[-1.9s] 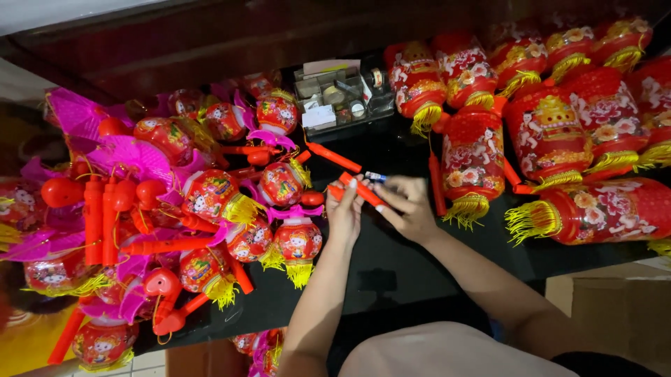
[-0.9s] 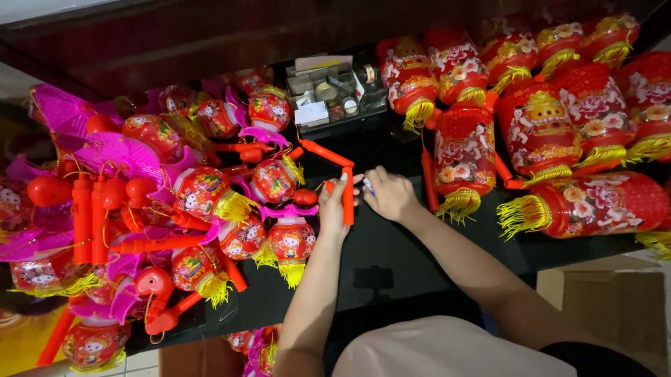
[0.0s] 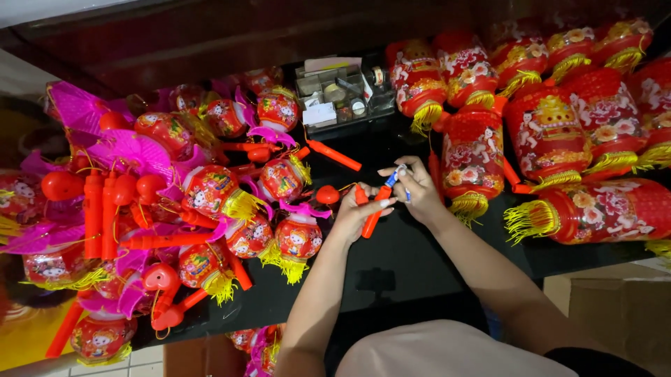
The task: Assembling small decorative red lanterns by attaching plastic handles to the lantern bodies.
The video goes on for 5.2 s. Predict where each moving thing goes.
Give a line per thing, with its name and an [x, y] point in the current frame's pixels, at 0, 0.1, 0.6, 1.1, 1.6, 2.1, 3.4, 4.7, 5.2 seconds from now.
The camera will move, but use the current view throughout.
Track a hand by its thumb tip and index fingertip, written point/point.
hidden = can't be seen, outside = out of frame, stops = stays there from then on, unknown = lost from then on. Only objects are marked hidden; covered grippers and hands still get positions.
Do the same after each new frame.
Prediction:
red plastic handle tube: [375, 212] [375, 212] [374, 209] [375, 210] [377, 211] [369, 197] [377, 193] stops
red handle cap with string: [360, 195] [359, 195] [357, 194] [358, 194] [361, 195] [345, 192] [349, 179] [354, 179] [356, 179]
blue and silver battery: [407, 194] [407, 194] [399, 202] [394, 178] [395, 181] [363, 173] hidden hidden hidden
left hand: [388, 202]/[370, 196] [388, 202]/[370, 196] [385, 195]/[367, 194] [388, 196]/[369, 194] [393, 199]/[372, 194] [365, 187]/[352, 194] [356, 178]/[355, 169] [362, 184]/[358, 173] [365, 185]/[358, 171]
right hand: [401, 171]/[398, 162] [401, 170]/[399, 161] [391, 182]/[382, 176] [394, 176]/[396, 161] [396, 173]/[400, 161] [378, 196]/[377, 169] [372, 193]/[367, 185] [372, 203]/[375, 191] [374, 203]/[375, 189]

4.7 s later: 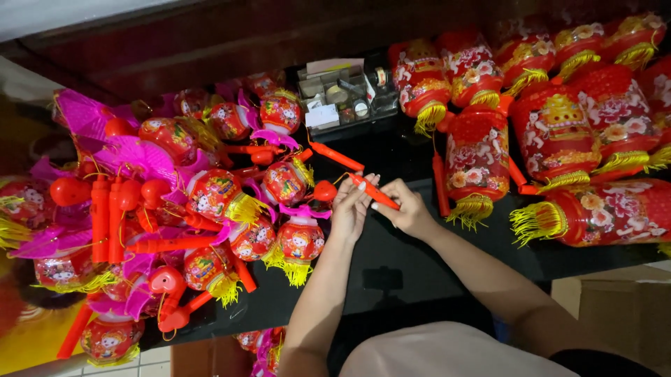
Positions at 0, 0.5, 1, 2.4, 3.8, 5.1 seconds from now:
small round red lantern with magenta top: [301, 240] [301, 240] [301, 240] [301, 240] [362, 195] [367, 206]
red plastic handle tube: [380, 196] [380, 194] [378, 194] [398, 200] [404, 200] [403, 198]
red handle cap with string: [356, 180] [358, 180] [357, 180] [380, 180] [392, 168] [394, 168]
left hand: [365, 185]/[361, 174] [367, 186]/[361, 172] [365, 182]/[364, 171] [389, 205]/[377, 176] [352, 205]/[352, 184] [349, 205]/[341, 177]
right hand: [375, 204]/[378, 192] [377, 204]/[378, 190] [376, 205]/[377, 188] [397, 182]/[396, 211] [401, 180]/[387, 188] [400, 176]/[393, 193]

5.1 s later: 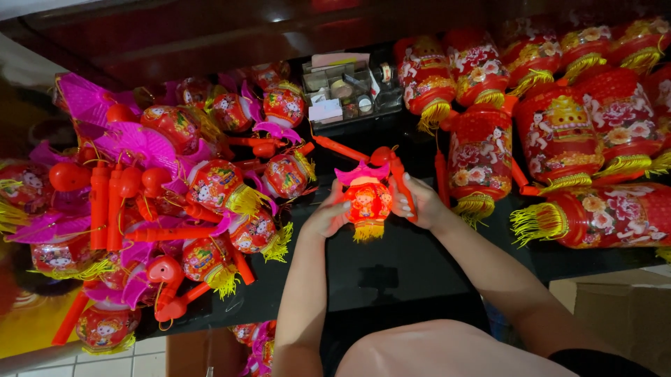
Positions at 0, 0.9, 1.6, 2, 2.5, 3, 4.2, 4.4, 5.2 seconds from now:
small round red lantern with magenta top: [368, 201] [369, 210] [368, 211] [365, 218] [366, 216] [367, 211] [371, 227] [370, 228] [355, 214]
red plastic handle tube: [405, 195] [409, 206] [400, 211] [403, 216] [403, 214] [397, 211] [398, 192] [413, 225] [407, 224]
red handle cap with string: [396, 164] [391, 175] [391, 176] [393, 183] [395, 178] [394, 175] [410, 236] [408, 228] [401, 196]
left hand: [350, 200]/[342, 172] [351, 214]/[364, 187] [350, 210]/[365, 188] [348, 211]/[364, 191] [351, 210]/[366, 190] [356, 208]/[364, 179] [371, 258]/[380, 244] [381, 257]/[342, 199] [330, 215]/[363, 219]
right hand: [402, 173]/[395, 189] [401, 183]/[389, 191] [397, 184]/[386, 192] [397, 187]/[388, 199] [399, 185]/[389, 197] [397, 188]/[387, 187] [411, 233]/[402, 222] [406, 227]/[404, 208] [413, 201]/[396, 208]

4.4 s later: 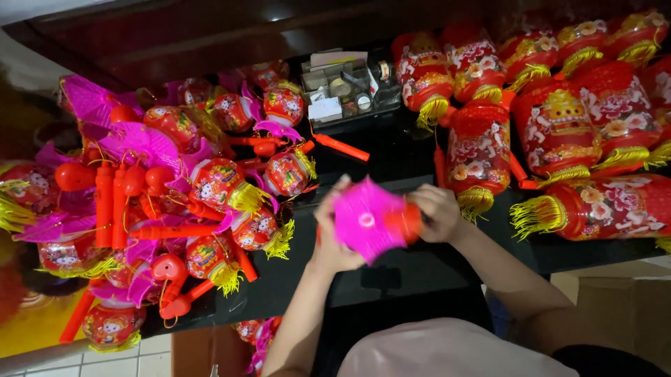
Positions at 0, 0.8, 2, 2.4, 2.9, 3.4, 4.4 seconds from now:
small round red lantern with magenta top: [369, 219] [353, 204] [314, 190] stops
red plastic handle tube: [413, 218] [408, 218] [403, 202] [404, 200] [403, 202] [395, 190] [397, 186]
red handle cap with string: [408, 221] [401, 190] [384, 177] [386, 176] [378, 178] [373, 177] [363, 174]
left hand: [381, 249]/[341, 192] [330, 209]/[363, 212] [408, 211]/[383, 196] [387, 180]/[391, 167] [382, 180]/[384, 169] [384, 181]/[382, 170] [365, 174]/[368, 168]
right hand: [406, 220]/[404, 202] [413, 195]/[396, 202] [396, 188]/[388, 186] [394, 185]/[387, 189] [392, 187]/[384, 194] [384, 196]/[388, 183] [396, 191]/[401, 186]

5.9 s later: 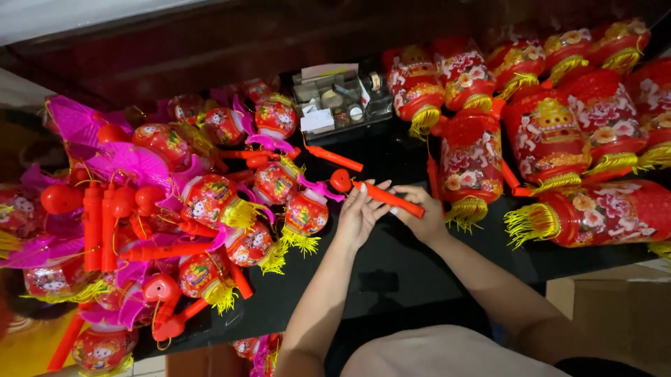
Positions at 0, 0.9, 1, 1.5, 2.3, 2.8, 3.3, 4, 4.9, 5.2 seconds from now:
red plastic handle tube: [399, 203] [399, 209] [399, 208] [396, 218] [397, 213] [400, 209] [381, 231] [394, 177] [376, 199] [386, 189]
red handle cap with string: [365, 187] [367, 190] [367, 189] [364, 201] [367, 191] [360, 195] [354, 193] hidden [359, 190] [357, 192]
left hand: [364, 186]/[373, 180] [362, 185]/[376, 182] [364, 187]/[373, 179] [364, 186]/[365, 194] [366, 184]/[374, 188] [367, 183]/[370, 191] [347, 179]/[360, 189] [377, 182]/[393, 202] [360, 181]/[369, 185] [350, 182]/[363, 186]
right hand: [393, 207]/[398, 190] [397, 212]/[400, 206] [397, 210]/[401, 205] [392, 220]/[395, 214] [391, 215]/[394, 212] [392, 211]/[395, 203] [378, 240]/[375, 225] [393, 169]/[391, 167] [370, 212]/[369, 189] [380, 198]/[380, 178]

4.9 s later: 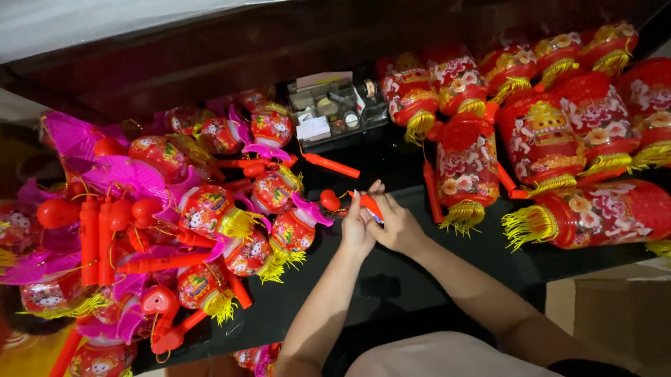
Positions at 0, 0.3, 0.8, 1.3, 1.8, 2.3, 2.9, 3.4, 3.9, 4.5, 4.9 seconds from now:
red plastic handle tube: [373, 206] [384, 196] [390, 191] [384, 214] [376, 215] [380, 218] [384, 214] [386, 213] [379, 209] stops
right hand: [368, 219]/[366, 196] [378, 205]/[377, 185] [385, 198]/[387, 179] [372, 220]/[373, 212] [375, 217]/[378, 216] [373, 221]/[376, 218] [375, 209]/[385, 212] [379, 208]/[388, 213] [377, 214]/[386, 217] [375, 214]/[380, 208] [377, 216]/[377, 202]

